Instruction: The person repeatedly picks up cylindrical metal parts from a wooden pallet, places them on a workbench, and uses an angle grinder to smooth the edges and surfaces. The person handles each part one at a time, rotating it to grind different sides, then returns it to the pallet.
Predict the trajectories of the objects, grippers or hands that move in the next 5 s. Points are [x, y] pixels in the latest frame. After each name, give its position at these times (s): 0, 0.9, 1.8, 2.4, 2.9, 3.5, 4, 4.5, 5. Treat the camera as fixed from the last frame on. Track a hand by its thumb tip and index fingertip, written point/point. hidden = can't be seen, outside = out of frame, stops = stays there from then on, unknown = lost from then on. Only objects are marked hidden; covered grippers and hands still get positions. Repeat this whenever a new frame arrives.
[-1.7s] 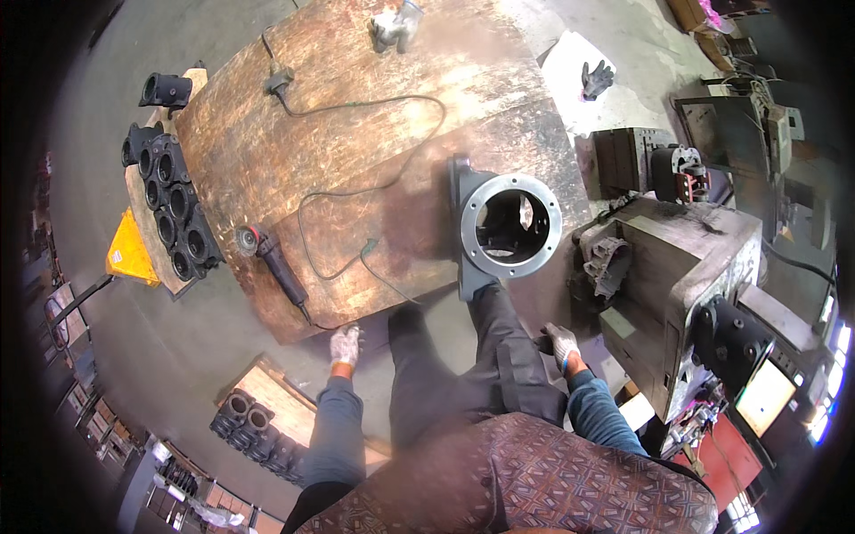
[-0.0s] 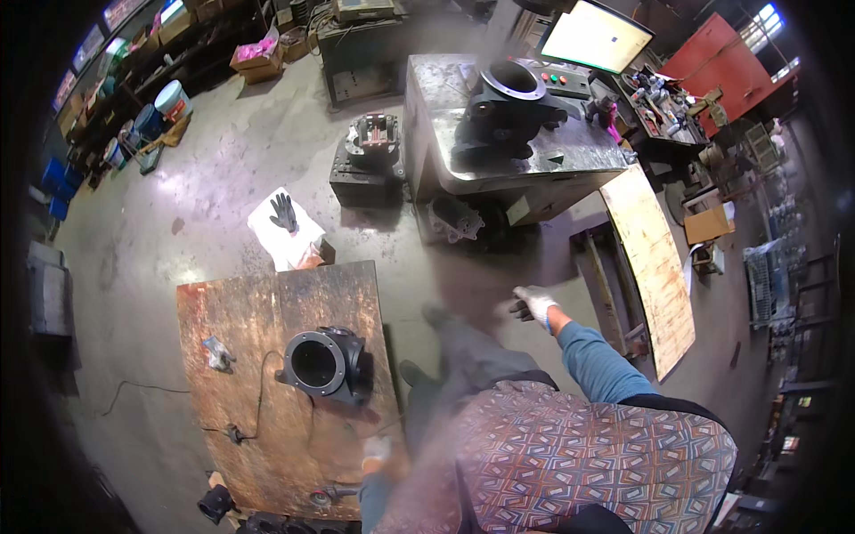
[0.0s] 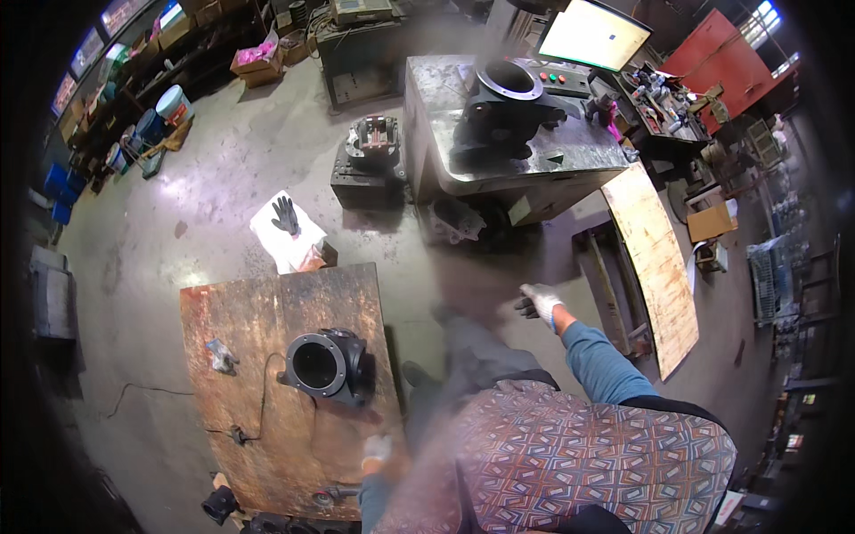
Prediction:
black flanged cylindrical metal housing: [501, 109] [501, 109] [487, 114] [492, 111] [519, 218] [599, 485] [599, 522] outside [578, 533]
left hand: [388, 436]/[387, 440] [418, 138]/[411, 142] [435, 112]/[439, 122] [469, 108]/[462, 113] [524, 262]/[528, 273] [619, 501]/[616, 489] [627, 519]/[621, 513] [622, 531]/[617, 527] [596, 526]/[593, 522]
right hand: [519, 285]/[516, 293] [539, 82]/[525, 91] [520, 77]/[511, 87] [525, 97]/[516, 109] [533, 173]/[512, 162] [582, 478]/[588, 460] [581, 525]/[573, 529] outside outside

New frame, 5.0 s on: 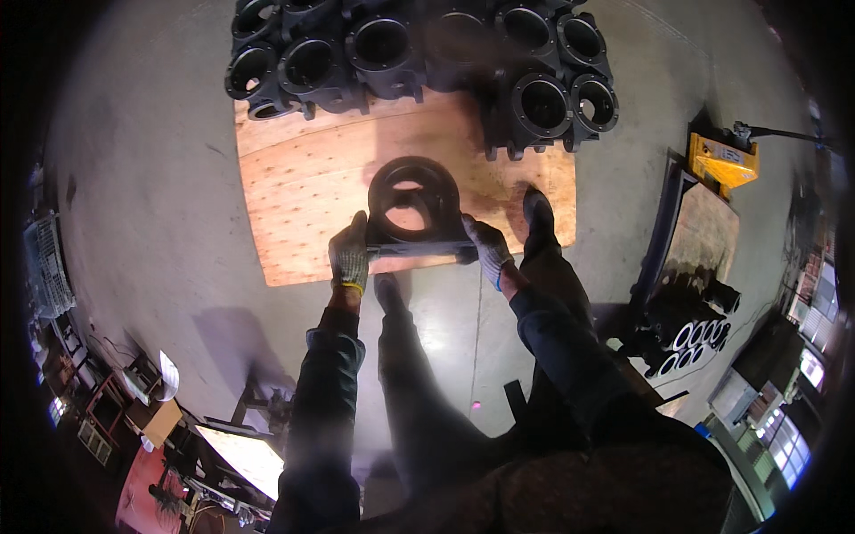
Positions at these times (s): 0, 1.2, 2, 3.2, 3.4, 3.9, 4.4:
black flanged cylindrical metal housing: [414, 207] [429, 205] [442, 178] [460, 150] [459, 147] [462, 128] [459, 121]
left hand: [361, 218]/[366, 229] [357, 204]/[376, 203] [381, 135]/[394, 143] [426, 125]/[424, 120] [422, 122]/[424, 118] [419, 98]/[425, 106] [412, 100]/[415, 99]
right hand: [466, 217]/[457, 226] [476, 182]/[462, 187] [460, 185]/[465, 171] [452, 174]/[469, 166] [453, 168]/[469, 161] [467, 146]/[478, 133] [494, 137]/[482, 121]

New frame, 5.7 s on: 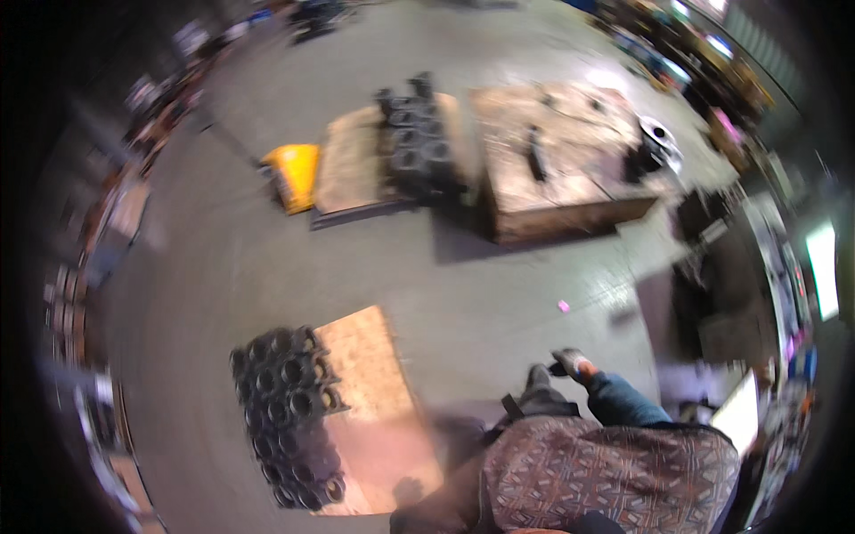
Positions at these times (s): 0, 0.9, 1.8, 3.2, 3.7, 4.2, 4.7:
black flanged cylindrical metal housing: [651, 148] [651, 148] [645, 152] [766, 250] [783, 233] [775, 209] [777, 211]
left hand: [415, 480]/[413, 480] [518, 237]/[514, 247] [620, 119]/[628, 130] [744, 208]/[747, 230] [766, 194]/[767, 213] [757, 172]/[760, 189] [764, 173]/[762, 189]
right hand: [549, 363]/[550, 359] [668, 271]/[655, 280] [666, 179]/[647, 182] [780, 281]/[771, 269] [796, 261]/[790, 252] [789, 228]/[782, 224] [790, 230]/[783, 223]

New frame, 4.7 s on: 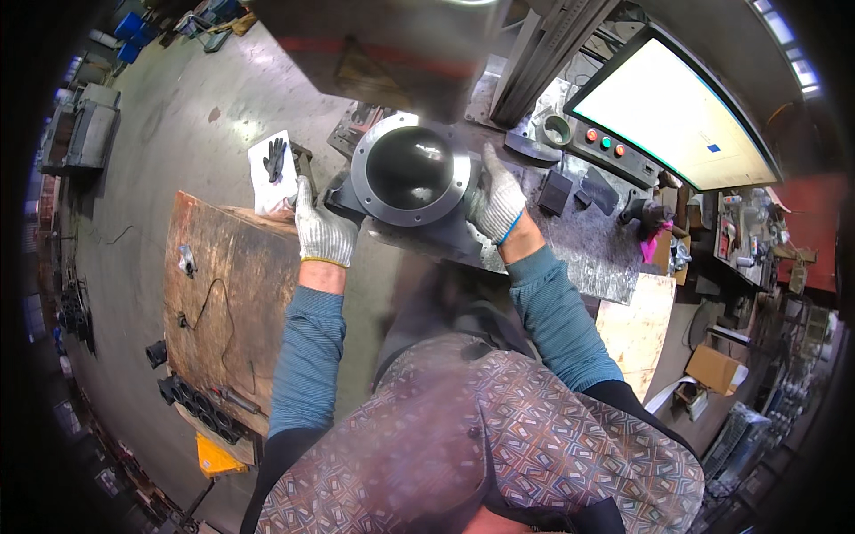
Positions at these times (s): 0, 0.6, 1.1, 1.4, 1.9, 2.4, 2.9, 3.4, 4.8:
black flanged cylindrical metal housing: [409, 179] [424, 178] [422, 172] [423, 171] [419, 164] [421, 169] [421, 169] [421, 169] hidden
left hand: [301, 173]/[343, 166] [316, 181]/[357, 174] [322, 178]/[359, 169] [319, 173]/[360, 163] [318, 174]/[350, 165] [363, 393]/[375, 398] [404, 440]/[414, 439] [408, 460]/[415, 455] [294, 507]/[298, 503]
right hand: [486, 146]/[454, 150] [490, 143]/[464, 141] [503, 153]/[480, 152] [503, 162]/[482, 165] [520, 174]/[498, 174] [541, 209]/[545, 201] [506, 251]/[508, 245] [420, 349]/[421, 344] [275, 435]/[279, 431]

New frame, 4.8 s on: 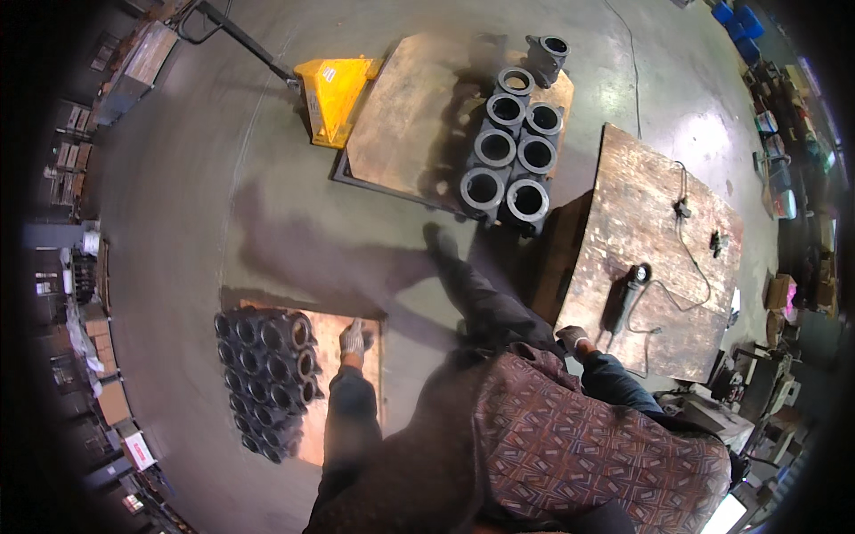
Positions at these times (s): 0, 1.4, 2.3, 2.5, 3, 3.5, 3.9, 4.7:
black flanged cylindrical metal housing: hidden [488, 45] [475, 63] [455, 66] [393, 134] [395, 289] [460, 389] [608, 447]
left hand: [357, 318]/[365, 323] [499, 36]/[496, 41] [479, 49]/[484, 50] [460, 46]/[458, 52] [422, 111]/[404, 116] [402, 308]/[412, 302] [480, 404]/[482, 396] [629, 423]/[623, 413]
right hand: [554, 334]/[556, 336] [501, 59]/[495, 66] [473, 77]/[473, 84] [447, 84]/[445, 90] [373, 160]/[368, 169] [347, 291]/[355, 292] [405, 378]/[408, 376] [576, 451]/[570, 447]

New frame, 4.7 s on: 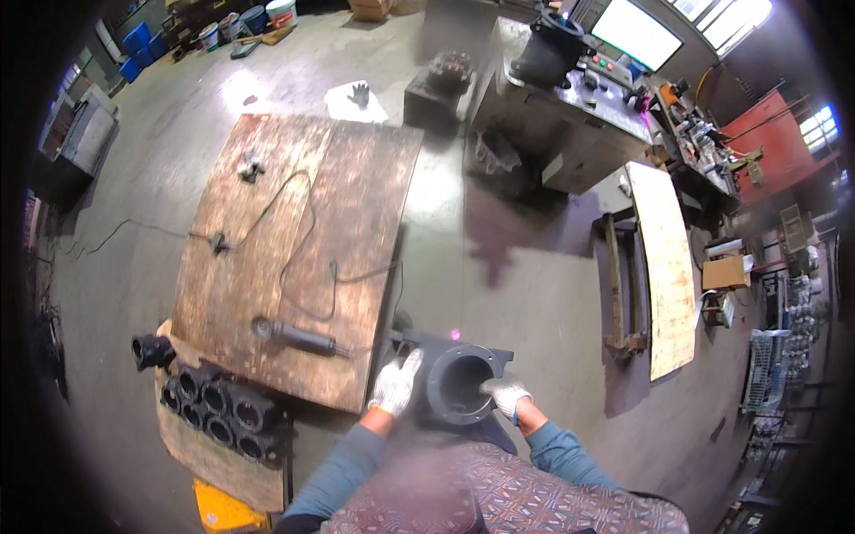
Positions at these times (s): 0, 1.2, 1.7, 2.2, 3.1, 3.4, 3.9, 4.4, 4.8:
black flanged cylindrical metal housing: [457, 382] [347, 200] stops
angle grinder with red wire brush: [295, 336] [295, 336] [292, 341] [319, 331] [452, 188] [458, 192] [454, 189] [397, 159] [379, 161]
left hand: [419, 358]/[413, 356] [332, 261]/[341, 266] [316, 333]/[305, 354] [351, 335]/[343, 342] [308, 233]/[301, 237] [306, 232]/[303, 234] [300, 255]/[300, 254] [334, 275]/[340, 272] [342, 272]/[347, 271]
right hand: [481, 387]/[480, 387] [362, 181]/[368, 178] [436, 188]/[440, 188] [371, 286]/[373, 279] [460, 176]/[448, 191] [464, 178]/[454, 194] [455, 169]/[444, 188] [390, 144]/[388, 158] [375, 149]/[378, 163]

